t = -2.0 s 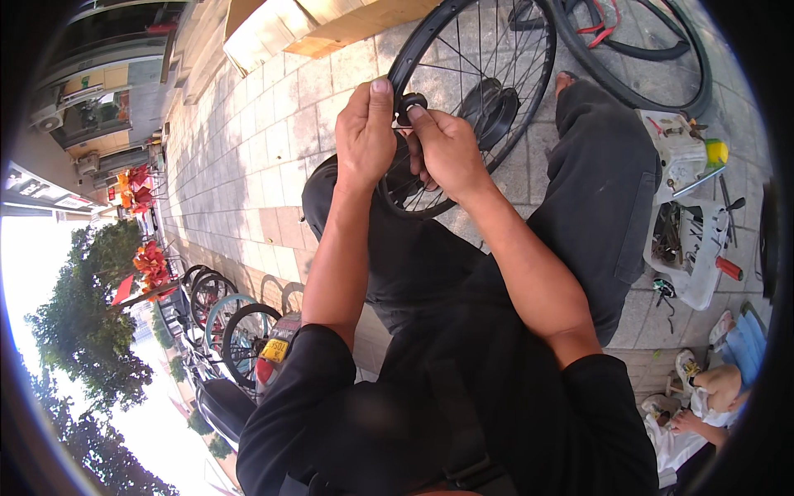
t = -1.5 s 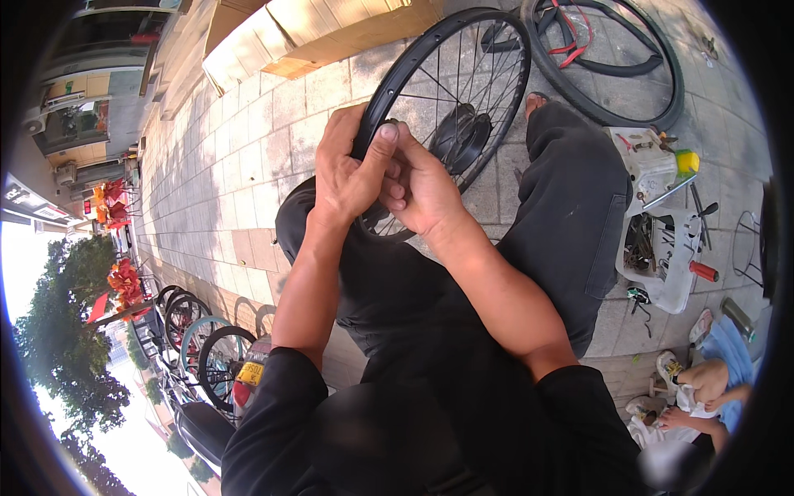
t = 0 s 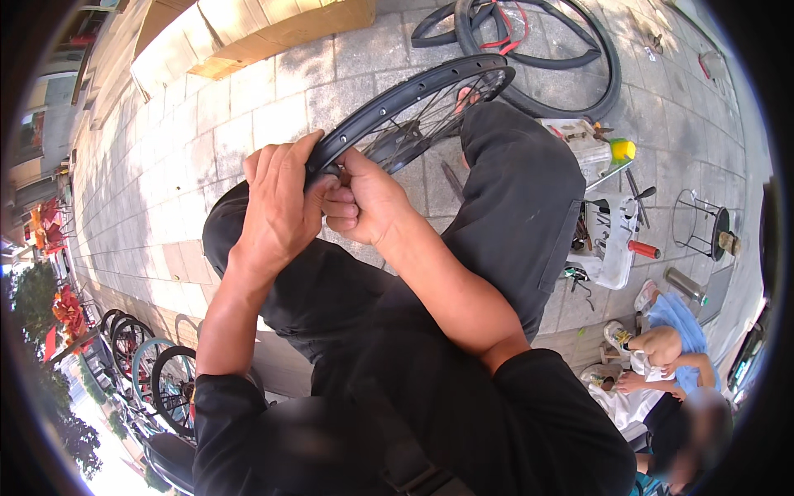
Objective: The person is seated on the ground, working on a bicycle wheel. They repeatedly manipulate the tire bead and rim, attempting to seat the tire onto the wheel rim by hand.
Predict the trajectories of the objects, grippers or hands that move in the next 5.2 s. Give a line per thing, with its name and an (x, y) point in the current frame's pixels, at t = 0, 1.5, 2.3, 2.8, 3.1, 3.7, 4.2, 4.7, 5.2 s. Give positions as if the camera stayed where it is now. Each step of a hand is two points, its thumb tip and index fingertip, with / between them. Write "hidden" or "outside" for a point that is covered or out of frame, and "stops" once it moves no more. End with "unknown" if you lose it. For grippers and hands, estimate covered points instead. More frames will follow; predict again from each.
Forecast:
black spoked bicycle wheel: (409, 124) (402, 120) (398, 124) (396, 130) (398, 128) (391, 127) (389, 122) (385, 116) (399, 120)
small round black spoke wrench: hidden hidden hidden hidden hidden hidden hidden (340, 108) (357, 108)
left hand: (321, 180)/(318, 134) (340, 153)/(312, 141) (331, 152)/(314, 141) (344, 170)/(318, 142) (346, 157)/(321, 137) (336, 150)/(315, 135) (340, 128)/(313, 127) (315, 148)/(304, 118) (327, 143)/(316, 116)
right hand: (334, 146)/(343, 180) (352, 143)/(332, 162) (348, 141)/(335, 164) (345, 139)/(337, 166) (362, 130)/(339, 158) (352, 134)/(341, 170) (353, 121)/(333, 142) (350, 107)/(331, 121) (358, 105)/(345, 123)

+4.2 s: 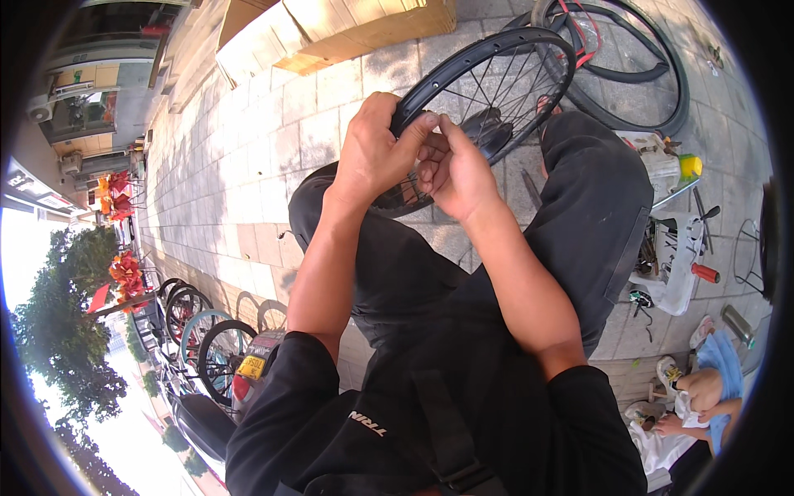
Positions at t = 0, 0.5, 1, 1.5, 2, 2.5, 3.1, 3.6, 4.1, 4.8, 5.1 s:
black spoked bicycle wheel: (474, 119) (470, 114) (483, 118) (477, 116) (470, 110) (471, 114) (483, 115) (476, 109) (489, 97) (499, 112) (497, 109)
small round black spoke wrench: hidden (428, 103) (444, 104) (451, 118) (409, 118) (403, 116) (413, 119) (430, 134) hidden hidden hidden
left hand: (428, 121)/(403, 119) (404, 138)/(394, 110) (415, 135)/(405, 109) (406, 142)/(404, 108) (398, 136)/(389, 101) (398, 121)/(386, 98) (410, 129)/(398, 99) (414, 143)/(405, 111) (461, 136)/(433, 128) (476, 159)/(457, 129) (480, 140)/(451, 130)
right hand: (440, 117)/(421, 135) (438, 103)/(420, 115) (445, 102)/(433, 117) (452, 121)/(433, 132) (418, 119)/(410, 150) (406, 119)/(401, 152) (424, 110)/(418, 133) (425, 112)/(429, 137) (474, 117)/(479, 138) (487, 117)/(498, 138) (496, 125)/(486, 146)

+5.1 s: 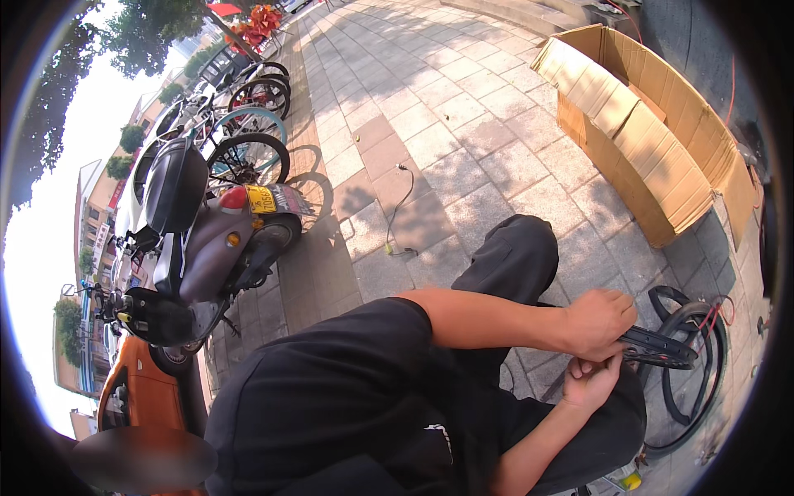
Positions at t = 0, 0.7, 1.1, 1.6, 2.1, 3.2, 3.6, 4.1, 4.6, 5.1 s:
black spoked bicycle wheel: (643, 348) (642, 358) (644, 345) (644, 351) (648, 347) (649, 333) (633, 324) (630, 325) (631, 330) (631, 333)
small round black spoke wrench: hidden hidden hidden hidden hidden hidden (621, 301) (631, 300) (636, 297) (637, 312)
left hand: (616, 345)/(618, 324) (616, 360)/(628, 339) (610, 339)/(628, 319) (601, 356)/(629, 329) (611, 349)/(632, 324) (619, 335)/(624, 312) (615, 310)/(625, 286) (603, 296)/(613, 280) (611, 294)/(623, 279) (613, 304)/(623, 289)
right hand: (622, 344)/(608, 347) (627, 339)/(615, 340) (618, 339)/(606, 344) (618, 329)/(608, 335) (622, 340)/(612, 352) (624, 332)/(611, 331) (624, 306)/(614, 310) (632, 303)/(617, 308) (634, 303)/(619, 309) (639, 314)/(625, 316)

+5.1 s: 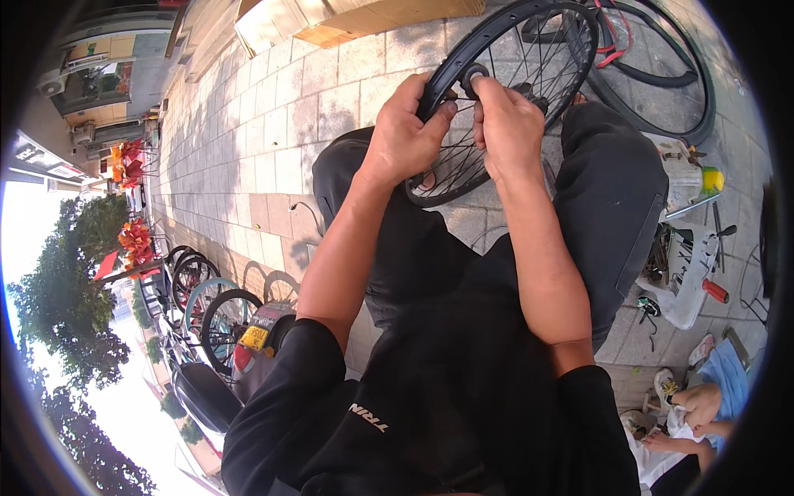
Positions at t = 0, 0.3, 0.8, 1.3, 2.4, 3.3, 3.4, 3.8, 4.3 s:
small round black spoke wrench: (475, 79) (479, 76) (478, 85) (447, 101) (443, 104) (446, 105) (446, 105) (446, 108) (456, 112)
left hand: (449, 107)/(442, 86) (453, 102)/(447, 81) (443, 110)/(438, 88) (432, 115)/(431, 87) (440, 117)/(432, 92) (442, 121)/(432, 97) (441, 120)/(432, 96) (442, 129)/(433, 87) (450, 113)/(427, 99)
right hand: (477, 79)/(472, 97) (481, 71)/(476, 90) (480, 86)/(472, 104) (450, 105)/(440, 124) (454, 105)/(444, 129) (455, 107)/(444, 130) (457, 107)/(444, 129) (457, 101)/(449, 130) (470, 96)/(450, 131)

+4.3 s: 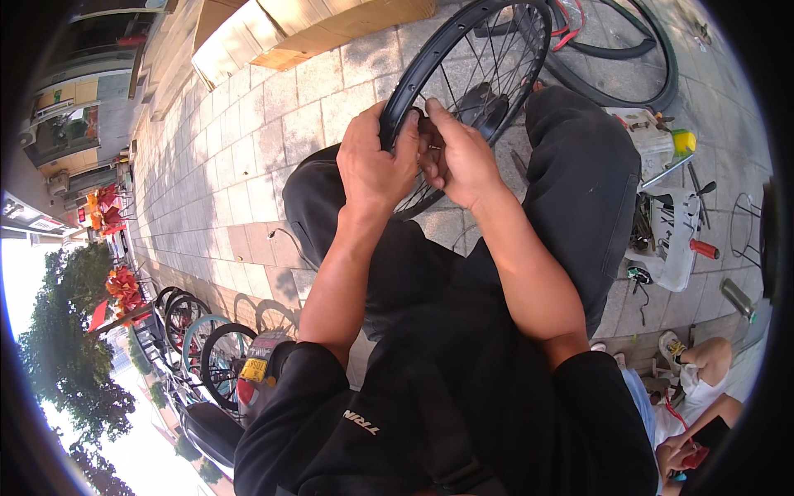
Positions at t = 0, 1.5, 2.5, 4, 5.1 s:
black spoked bicycle wheel: (466, 102) (464, 104) (437, 111) (450, 97) (479, 105)
small round black spoke wrench: (419, 118) (413, 111) (392, 107) (394, 125) (400, 135)
left hand: (414, 120)/(390, 109) (412, 120)/(400, 99) (368, 130)/(365, 99) (396, 137)/(378, 97) (405, 133)/(382, 108)
right hand: (432, 100)/(416, 138) (428, 109)/(422, 127) (404, 104)/(396, 129) (403, 99)/(388, 123) (402, 107)/(405, 145)

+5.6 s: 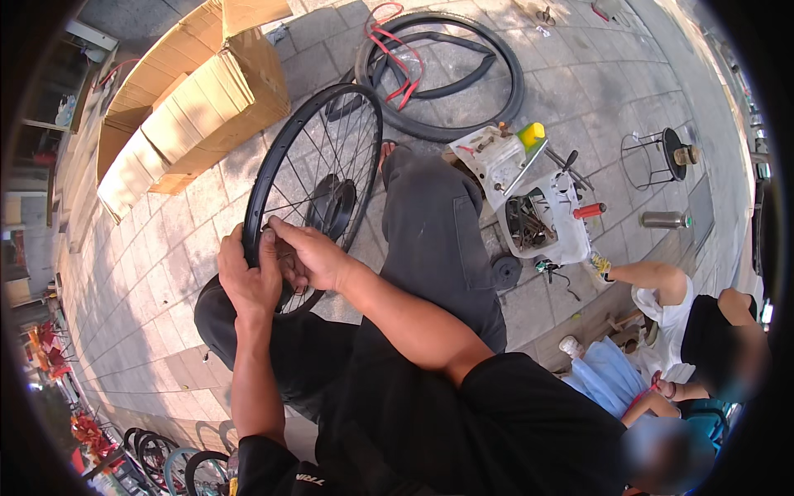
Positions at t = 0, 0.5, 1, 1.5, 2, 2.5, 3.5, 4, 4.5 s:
black spoked bicycle wheel: (318, 193) (324, 195) (317, 196) (302, 201) stops
small round black spoke wrench: (275, 241) (277, 241) (267, 238) (264, 229) (258, 201) (264, 234) stops
left hand: (268, 234)/(246, 224) (274, 248)/(252, 226) (271, 245)/(247, 227) (260, 257)/(244, 241) (253, 241)/(243, 224) (249, 246)/(238, 216) (255, 241)/(238, 219) stops
right hand: (277, 214)/(269, 246) (276, 222)/(278, 247) (269, 221)/(269, 246) (266, 216)/(265, 241) (263, 201)/(264, 220) (267, 227)/(276, 254) (263, 238)/(272, 251) (265, 241)/(279, 246) (262, 236)/(274, 249)

